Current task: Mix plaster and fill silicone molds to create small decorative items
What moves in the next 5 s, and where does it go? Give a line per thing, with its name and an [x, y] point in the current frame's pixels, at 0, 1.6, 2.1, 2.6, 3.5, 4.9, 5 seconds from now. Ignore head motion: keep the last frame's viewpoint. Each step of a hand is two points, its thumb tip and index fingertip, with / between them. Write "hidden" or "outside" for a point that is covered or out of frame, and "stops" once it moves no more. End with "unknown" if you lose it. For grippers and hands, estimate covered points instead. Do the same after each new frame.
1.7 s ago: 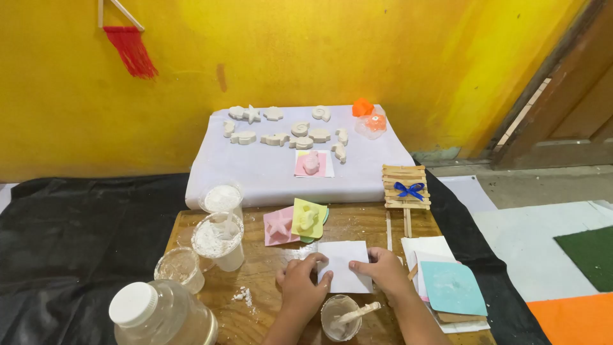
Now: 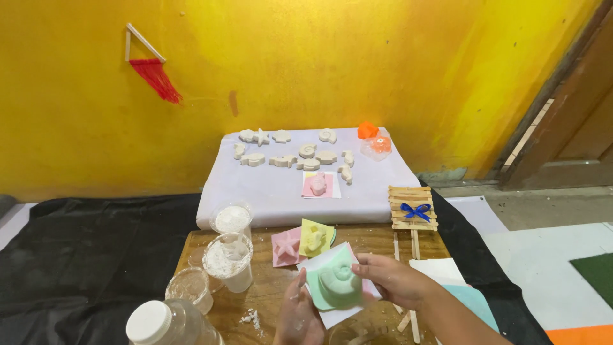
green shell mold with white paper backing: [335, 284] [282, 182] stops
clear plastic mixing cup: [351, 336] hidden hidden hidden outside outside outside
wooden stirring stick: [359, 339] hidden hidden hidden [346, 343] outside outside
right hand: [352, 269]/[339, 263] [285, 187]/[290, 187] [287, 181]/[290, 181] [371, 182]/[362, 184] outside/[351, 331] [349, 340]/outside [353, 343]/[353, 344]

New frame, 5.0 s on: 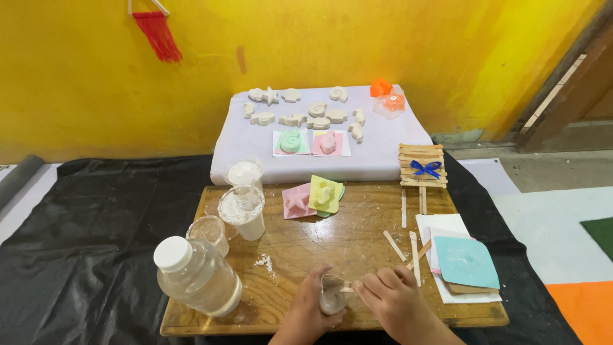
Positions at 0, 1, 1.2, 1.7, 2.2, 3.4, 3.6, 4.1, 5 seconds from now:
clear plastic mixing cup: [333, 294] [332, 299] [332, 298] [334, 306] [336, 308] [338, 306] [340, 307] [342, 308] [329, 311]
wooden stirring stick: [347, 289] [338, 292] [342, 283] [338, 298] [345, 302] [354, 301] [352, 315] [357, 313] [340, 310]
left hand: [342, 313]/[331, 269] [343, 315]/[337, 281] [343, 315]/[333, 278] [345, 316]/[339, 289] [346, 316]/[341, 291] [345, 313]/[340, 287] [345, 320]/[337, 284] [347, 318]/[340, 286] [345, 324]/[330, 285]
right hand: [362, 288]/[362, 289] [356, 293]/[353, 294] [354, 290]/[356, 288] [353, 298]/[351, 299] [363, 307]/[358, 308] [377, 298]/[367, 305] [373, 307]/[367, 311] [391, 309]/[377, 311] [355, 310]/[352, 320]

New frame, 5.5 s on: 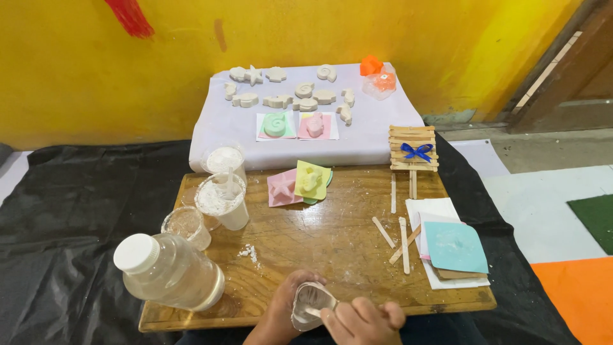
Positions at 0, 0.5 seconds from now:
right hand: [334, 298]/[336, 318] [356, 302]/[342, 319]

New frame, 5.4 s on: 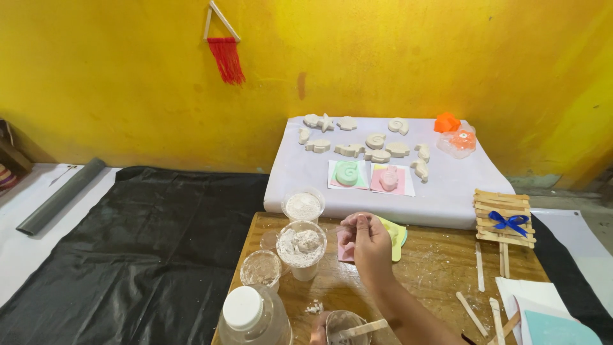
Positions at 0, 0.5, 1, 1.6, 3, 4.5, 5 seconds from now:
clear plastic spoon: [321, 235] [322, 235] [337, 243] [374, 312] [313, 237] [321, 230] [321, 230]
right hand: [361, 216]/[350, 224] [365, 216]/[355, 222] [384, 224]/[375, 231] [420, 288]/[410, 300] [328, 228]/[318, 234] [357, 206]/[346, 217] [359, 210]/[347, 218]

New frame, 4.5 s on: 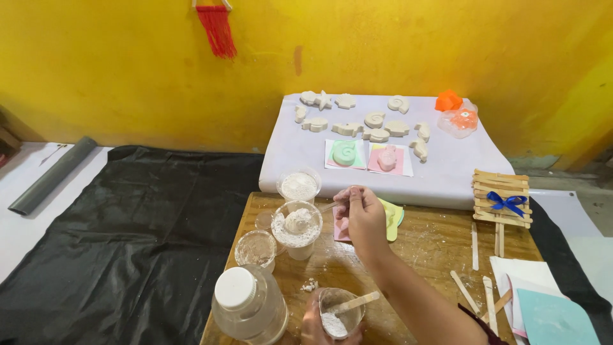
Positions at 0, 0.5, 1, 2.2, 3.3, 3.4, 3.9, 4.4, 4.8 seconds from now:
clear plastic spoon: [317, 212] [317, 212] [316, 213] [367, 284] [324, 217] [318, 213] [311, 217] [312, 222] [317, 212]
left hand: [362, 322]/[338, 296] [363, 320]/[329, 287] [357, 322]/[339, 296] [362, 325]/[338, 291] [362, 319]/[342, 298] [363, 322]/[338, 296] [362, 323]/[336, 294] [361, 323]/[326, 289] [361, 318]/[329, 291]
right hand: [354, 188]/[343, 199] [356, 191]/[344, 200] [357, 195]/[345, 202] [414, 253]/[406, 268] [372, 211]/[358, 218] [349, 200]/[336, 213] [334, 197]/[323, 209] [335, 198]/[325, 213] [353, 190]/[343, 200]

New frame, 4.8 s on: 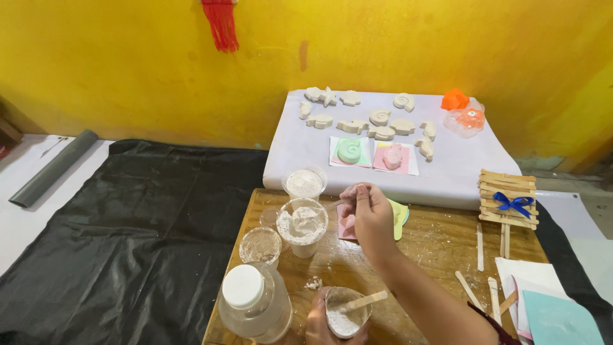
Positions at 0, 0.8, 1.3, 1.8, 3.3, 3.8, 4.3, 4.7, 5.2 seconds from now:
clear plastic mixing cup: [347, 312] [344, 313] [348, 313] [343, 311] hidden [341, 314] [352, 322] [405, 341] [401, 340]
wooden stirring stick: [365, 301] [365, 301] [365, 301] [365, 301] [365, 301] [365, 301] [365, 301] [423, 339] outside
clear plastic spoon: [323, 209] [365, 264] [369, 309] [320, 213] [329, 209] stops
teal silicone mold: hidden hidden hidden hidden [390, 219] [395, 221] [403, 226] stops
left hand: [366, 316]/[334, 288] [369, 325]/[338, 287] [372, 327]/[351, 295] [367, 322]/[338, 290] unknown
right hand: [360, 187]/[350, 197] [415, 232]/[405, 245] [419, 322]/[403, 325] [341, 198]/[329, 207] [382, 245]/[370, 231] [394, 238]/[397, 240] [406, 315]/[382, 288] outside/[431, 338] outside

